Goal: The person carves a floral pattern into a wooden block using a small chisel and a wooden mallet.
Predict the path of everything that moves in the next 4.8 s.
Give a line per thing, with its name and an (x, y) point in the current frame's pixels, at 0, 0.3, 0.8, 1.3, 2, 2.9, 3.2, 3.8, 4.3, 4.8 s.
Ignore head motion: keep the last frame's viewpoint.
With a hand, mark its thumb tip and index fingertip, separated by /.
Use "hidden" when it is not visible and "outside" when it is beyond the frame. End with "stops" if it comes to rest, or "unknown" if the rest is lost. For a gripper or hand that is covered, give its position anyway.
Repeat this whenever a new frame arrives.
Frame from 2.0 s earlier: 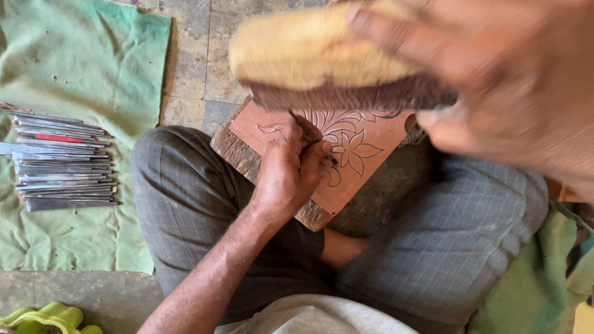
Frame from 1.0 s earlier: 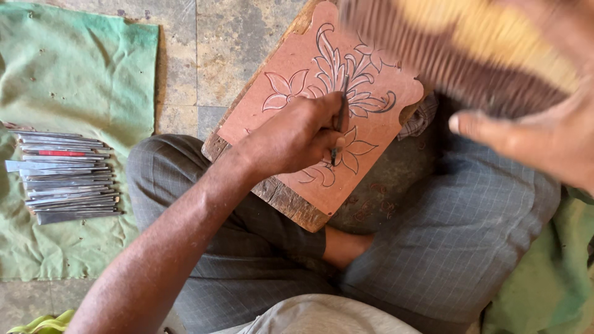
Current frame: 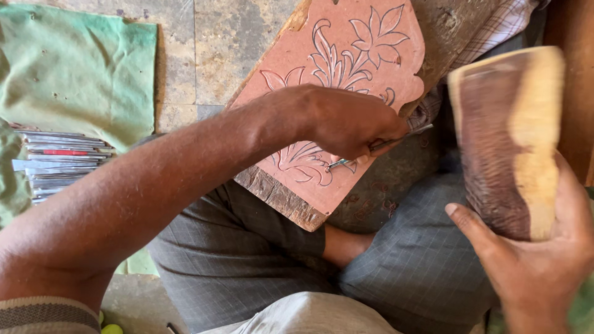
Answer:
two-tone wooden mallet: (509, 144) (494, 171) (466, 209) (533, 240) (525, 265) (529, 251) (530, 256) (540, 251) (540, 245) (542, 235)
thin metal chisel: (381, 146) (383, 156) (376, 174) (314, 178) (226, 184) (328, 215) (354, 213) (388, 234) (398, 250) hidden
wooden block with pink floral panel: (332, 85) (332, 85) (332, 85) (332, 85) (332, 85) (332, 85) (334, 86) (354, 94) (355, 89) (350, 95)
left hand: (362, 156)/(369, 150) (362, 158)/(369, 160) (356, 174)/(364, 173) (289, 84)/(291, 71) (248, 199)/(245, 199) (342, 215)/(332, 210) (357, 216)/(349, 209) (393, 239)/(384, 235) (392, 257)/(389, 251) (402, 140)/(391, 136)
right hand: (447, 206)/(526, 148) (429, 221)/(508, 183) (406, 245)/(469, 210) (539, 264)/(514, 226) (574, 264)/(536, 228) (567, 249)/(521, 223) (566, 254)/(526, 222) (577, 269)/(544, 225) (574, 261)/(544, 222) (569, 256)/(538, 219)

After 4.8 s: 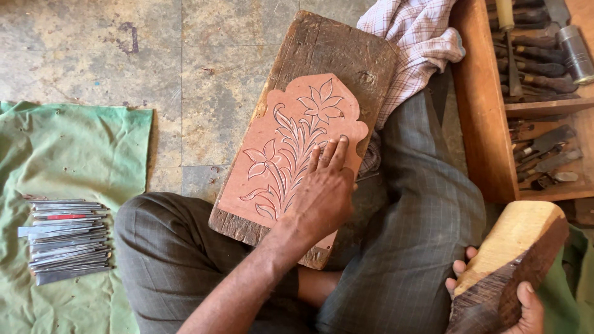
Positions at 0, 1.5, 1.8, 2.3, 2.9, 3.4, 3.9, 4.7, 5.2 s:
two-tone wooden mallet: (506, 264) (501, 285) (499, 286) (502, 289) (431, 209) (242, 180) (261, 179) (283, 156) (279, 144)
thin metal chisel: hidden (242, 217) (270, 235) (280, 216) (283, 214) (290, 217) (289, 215) (293, 203) (296, 202)
left hand: (349, 188)/(342, 185) (262, 220)/(253, 214) (288, 232)/(280, 229) (297, 215)/(291, 209) (299, 214)/(293, 213) (299, 215)/(294, 213) (299, 213)/(297, 209) (307, 210)/(302, 208) (309, 210)/(304, 208)
right hand: (528, 282)/(503, 248) (531, 297)/(503, 255) (530, 296)/(501, 253) (528, 300)/(503, 255) (416, 274)/(452, 221) (302, 180)/(255, 161) (325, 178)/(271, 157) (344, 189)/(292, 137) (353, 183)/(297, 128)

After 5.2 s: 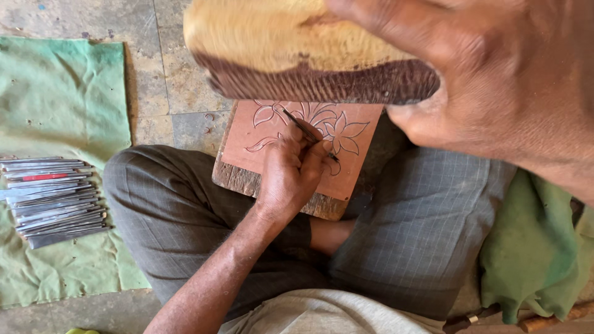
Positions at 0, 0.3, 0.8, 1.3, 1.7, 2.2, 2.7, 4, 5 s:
two-tone wooden mallet: (311, 51) (325, 54) (365, 45) (406, 55) (459, 48) (476, 67) (476, 98) (520, 172) (495, 210)
thin metal chisel: (311, 135) (315, 133) (324, 124) (337, 123) (350, 121) (363, 123) (367, 132) (399, 162) (394, 181)
left hand: (326, 144)/(321, 142) (329, 144)/(321, 143) (335, 139)/(329, 134) (343, 139)/(336, 132) (355, 144)/(347, 131) (362, 148)/(356, 134) (365, 154)/(363, 139) (375, 173)/(385, 169) (372, 179)/(379, 184)
right hand: (396, 103)/(342, 21) (386, 104)/(352, 25) (413, 87)/(391, 1) (445, 102)/(431, 10) (455, 108)/(473, 8) (468, 124)/(503, 28) (472, 148)/(516, 71) (453, 235)/(548, 180) (438, 252)/(531, 217)

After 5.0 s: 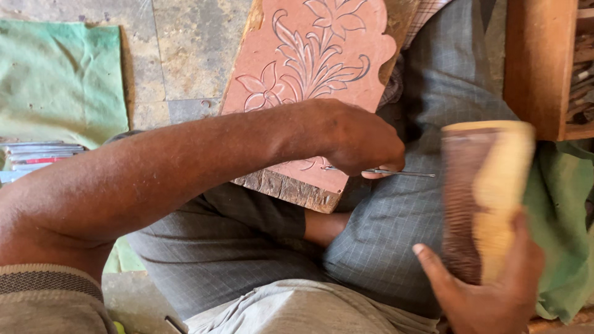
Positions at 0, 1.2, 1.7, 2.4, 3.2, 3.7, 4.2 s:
two-tone wooden mallet: (484, 204) (452, 207) (510, 216) (507, 211) (501, 207) (502, 200) (503, 198)
thin metal chisel: (381, 172) (372, 178) (321, 105) (332, 208) (331, 201) (264, 177) (185, 149)
left hand: (358, 168)/(366, 174) (353, 176)/(358, 173) (286, 125)/(308, 121) (319, 223)/(321, 191) (327, 219)/(318, 197) (224, 186)/(226, 172) (197, 156)/(186, 155)
right hand: (423, 246)/(522, 213) (392, 248)/(483, 218) (457, 246)/(502, 221) (464, 227)/(499, 211) (461, 224)/(494, 209) (462, 223)/(493, 206) (463, 219)/(498, 198)

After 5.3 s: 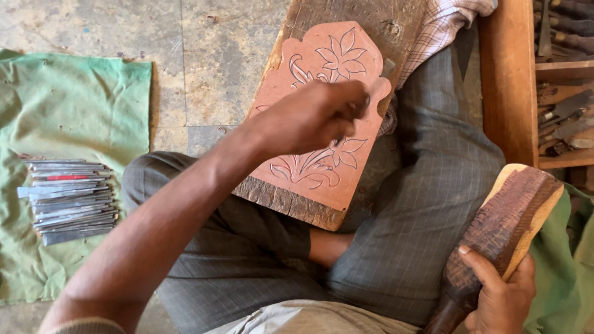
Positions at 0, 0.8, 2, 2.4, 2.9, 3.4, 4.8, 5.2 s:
two-tone wooden mallet: (506, 230) (506, 231) (526, 190) (481, 171) (499, 169) (500, 161) (495, 145) (452, 152)
thin metal chisel: (353, 119) (380, 140) (379, 152) (384, 150) (383, 145) (383, 142) (378, 135) (373, 135)
left hand: (348, 121)/(358, 116) (355, 148)/(371, 144) (357, 150)/(362, 151) (354, 149)/(361, 148) (353, 143)/(359, 146) (351, 141)/(359, 143) (346, 141)/(355, 140) (342, 142)/(353, 141)
right hand: (466, 250)/(496, 234) (469, 252)/(498, 242) (444, 234)/(534, 200) (414, 220)/(508, 178) (417, 217)/(508, 174) (427, 208)/(505, 171) (427, 198)/(498, 146) (421, 204)/(492, 150)

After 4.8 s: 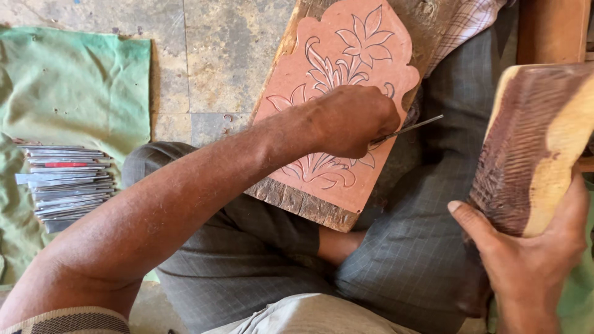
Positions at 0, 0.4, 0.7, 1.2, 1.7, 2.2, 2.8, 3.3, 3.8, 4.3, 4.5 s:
two-tone wooden mallet: (531, 153) (479, 157) (479, 155) (475, 159) (494, 151) (495, 154) (460, 154) (489, 149) (522, 182) (521, 183) (517, 182)
thin metal chisel: (394, 134) (389, 134) (388, 133) (387, 135) (387, 135) (385, 137) (379, 136) (387, 126) (397, 113) (395, 120) (395, 119)
left hand: (359, 139)/(368, 138) (354, 140)/(367, 140) (354, 139)/(368, 138) (353, 141)/(366, 139) (352, 143)/(366, 140) (353, 143)/(364, 140) (348, 141)/(360, 139) (326, 139)/(341, 141) (366, 122)/(378, 127) (365, 120)/(374, 129) (364, 121)/(373, 129)
right hand: (448, 207)/(533, 154) (440, 211)/(525, 158) (439, 208)/(527, 152) (437, 211)/(519, 160) (433, 208)/(520, 153) (424, 210)/(509, 153) (427, 208)/(503, 147) (433, 205)/(497, 143) (471, 229)/(519, 179) stops

